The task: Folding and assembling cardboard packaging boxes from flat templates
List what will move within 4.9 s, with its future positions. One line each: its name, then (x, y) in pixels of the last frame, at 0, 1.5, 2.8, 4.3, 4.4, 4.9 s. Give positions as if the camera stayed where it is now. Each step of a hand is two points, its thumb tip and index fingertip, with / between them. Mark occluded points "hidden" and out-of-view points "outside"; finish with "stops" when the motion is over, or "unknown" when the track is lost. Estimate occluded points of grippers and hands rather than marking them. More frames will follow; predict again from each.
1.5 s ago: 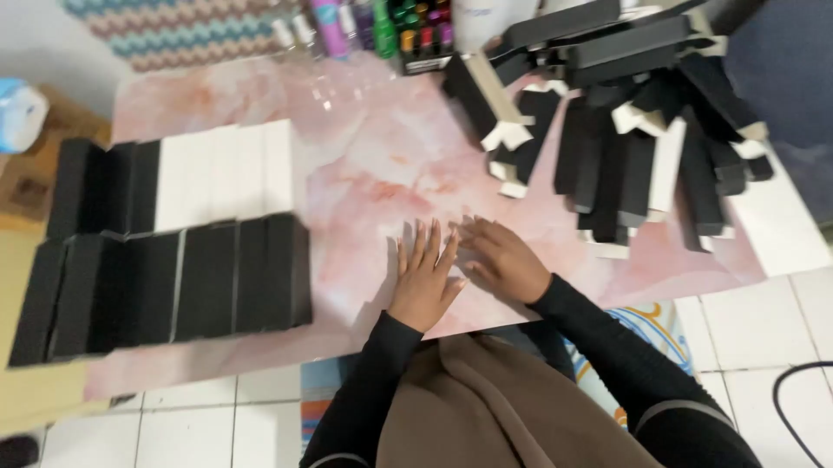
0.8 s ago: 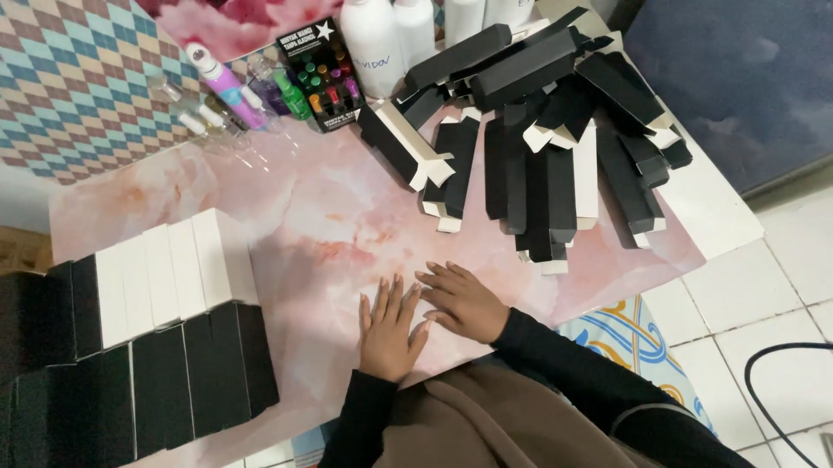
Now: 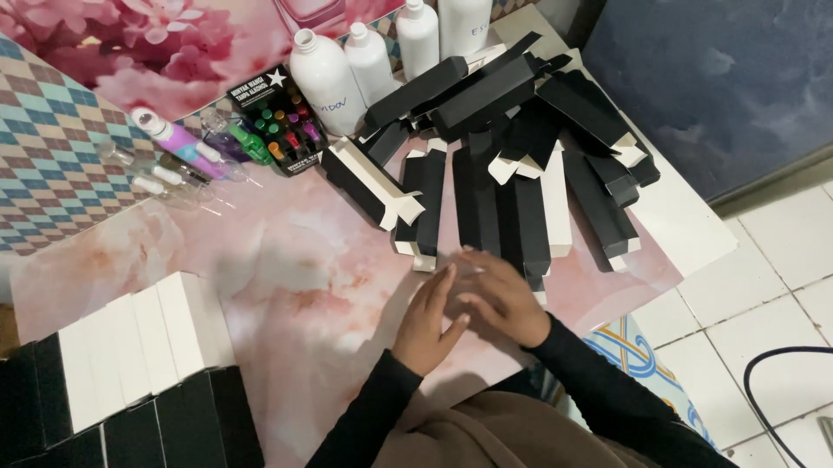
black cardboard box template: (531, 226) (357, 330) (357, 328) (335, 327) (335, 324) (347, 316)
left hand: (466, 316)/(453, 266) (374, 343)/(356, 313) (368, 336)/(351, 304) (336, 346)/(322, 307) (337, 345)/(316, 310) (355, 334)/(340, 305)
right hand: (458, 301)/(457, 272) (389, 353)/(374, 333) (376, 287)/(381, 284) (345, 379)/(333, 340) (342, 375)/(332, 345) (355, 358)/(352, 342)

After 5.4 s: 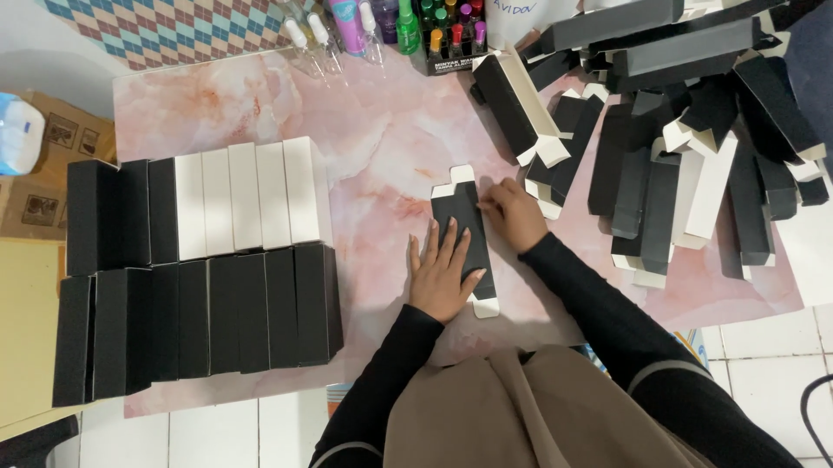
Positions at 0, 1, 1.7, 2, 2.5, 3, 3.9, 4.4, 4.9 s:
left hand: (484, 271)/(468, 231) (485, 270)/(467, 231) (485, 270)/(467, 230) (461, 261)/(453, 226) (461, 260)/(453, 226) (460, 263)/(454, 226) (478, 263)/(455, 228) (477, 265)/(455, 229) (489, 283)/(455, 228)
right hand: (481, 204)/(486, 201) (489, 252)/(498, 251) (498, 302)/(503, 297) (479, 242)/(486, 240) (456, 203)/(462, 198) (473, 271)/(478, 269) (708, 340)/(619, 363) unknown

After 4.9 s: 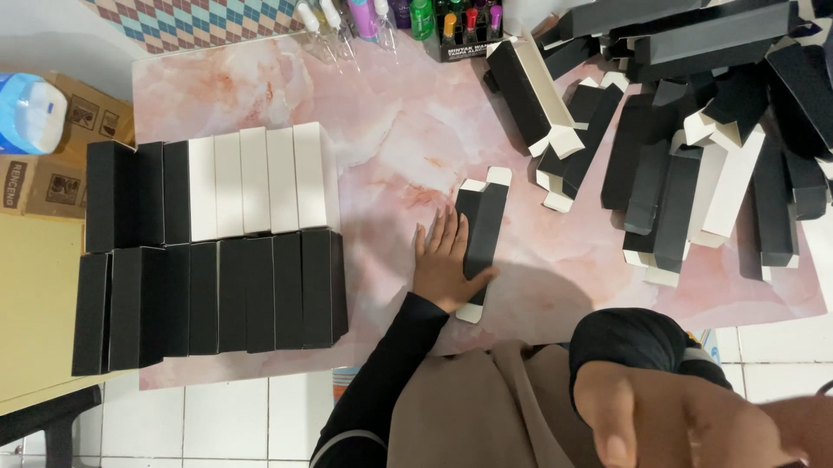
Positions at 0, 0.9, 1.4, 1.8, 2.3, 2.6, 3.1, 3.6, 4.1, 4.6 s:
black cardboard box template: (479, 244) (478, 241) (473, 209) (471, 210) (468, 209) (466, 209) (473, 228) (470, 238) stops
left hand: (496, 272)/(464, 216) (485, 251)/(462, 212) (478, 187)/(434, 145) (478, 184)/(437, 143) (471, 184)/(432, 139) (458, 177)/(430, 141) (464, 190)/(460, 176) (462, 187)/(464, 179) stops
right hand: outside (485, 231)/(492, 227) (478, 184)/(479, 176) (488, 177)/(482, 177) (484, 176)/(478, 175) (480, 180)/(473, 181) (483, 187)/(489, 169) (473, 192)/(479, 166) (478, 186)/(482, 186) (468, 199)/(475, 175)

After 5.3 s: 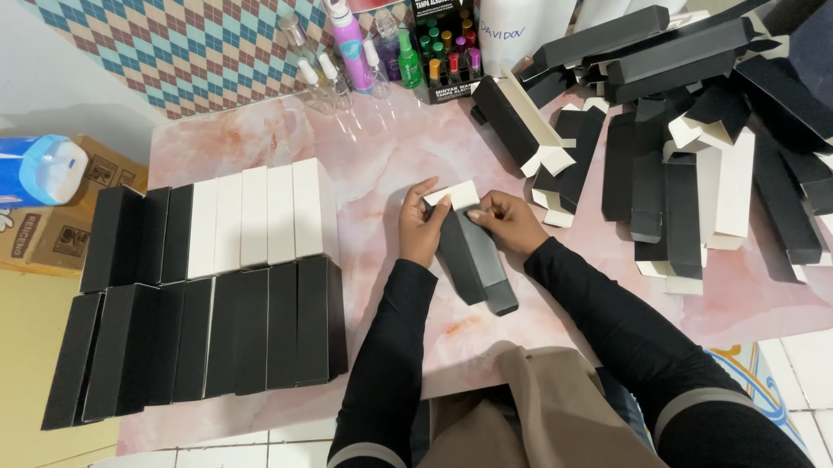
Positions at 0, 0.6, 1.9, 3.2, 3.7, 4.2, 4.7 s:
black cardboard box template: (469, 247) (463, 212) (471, 241) (473, 253) (474, 252) (475, 252) (469, 237)
left hand: (445, 199)/(436, 179) (444, 196)/(436, 176) (473, 215)/(469, 201) (467, 203)/(458, 202) (467, 207)/(457, 202) (465, 206)/(459, 200) (445, 194)/(442, 184)
right hand: (473, 211)/(480, 211) (485, 213)/(484, 182) (476, 207)/(483, 168) (475, 204)/(488, 209) (473, 202)/(478, 199) (474, 205)/(477, 199) (470, 218)/(477, 190)

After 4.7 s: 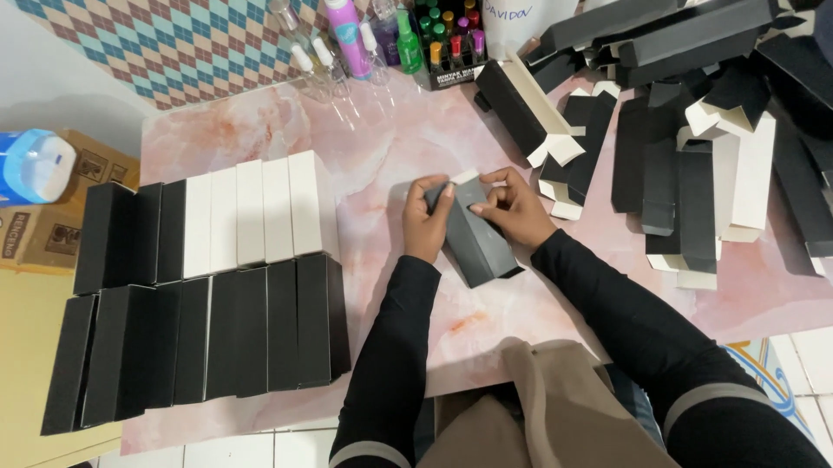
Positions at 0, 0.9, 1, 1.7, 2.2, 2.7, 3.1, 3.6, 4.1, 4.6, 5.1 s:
black cardboard box template: (472, 231) (471, 215) (471, 216) (478, 217) (481, 217) (468, 196) (462, 183) (467, 211) (467, 233) stops
left hand: (448, 187)/(444, 177) (459, 196)/(417, 159) (459, 195)/(417, 158) (472, 204)/(442, 162) (474, 211)/(449, 169) (471, 201)/(440, 162) (463, 196)/(451, 178) (473, 201)/(461, 182) (466, 200)/(453, 183) (447, 187)/(448, 174) (452, 187)/(453, 199)
right hand: (474, 212)/(480, 182) (477, 201)/(473, 202) (477, 201)/(475, 203) (494, 178)/(502, 193) (515, 165)/(515, 186) (486, 191)/(499, 206) (482, 196)/(494, 208) (486, 187)/(482, 191) (481, 196)/(483, 170) (476, 203)/(483, 206) (482, 196)/(488, 201)

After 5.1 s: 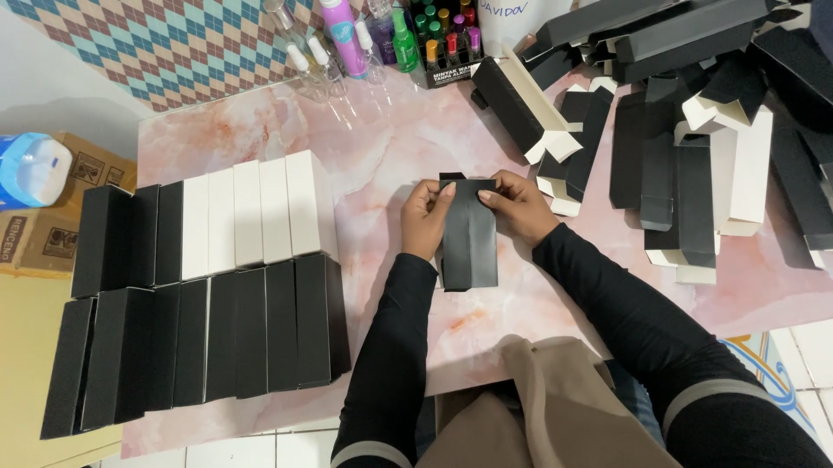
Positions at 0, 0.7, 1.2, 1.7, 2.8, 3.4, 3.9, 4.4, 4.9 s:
black cardboard box template: (469, 234) (469, 234) (477, 187) (481, 190) (464, 192) (460, 217) (467, 191) (448, 193) (467, 188)
left hand: (449, 185)/(450, 197) (447, 186)/(447, 183) (489, 213)/(460, 169) (475, 200)/(474, 188) (467, 198)/(463, 187) (461, 193)/(456, 186) (461, 197)/(460, 193) (442, 186)/(419, 159) (443, 182)/(440, 159)
right hand: (479, 193)/(485, 198) (475, 198)/(485, 205) (500, 188)/(485, 186) (489, 191)/(477, 174) (485, 186)/(493, 194) (478, 193)/(484, 207) (485, 183)/(492, 202) (483, 194)/(484, 164) (472, 207)/(477, 167)

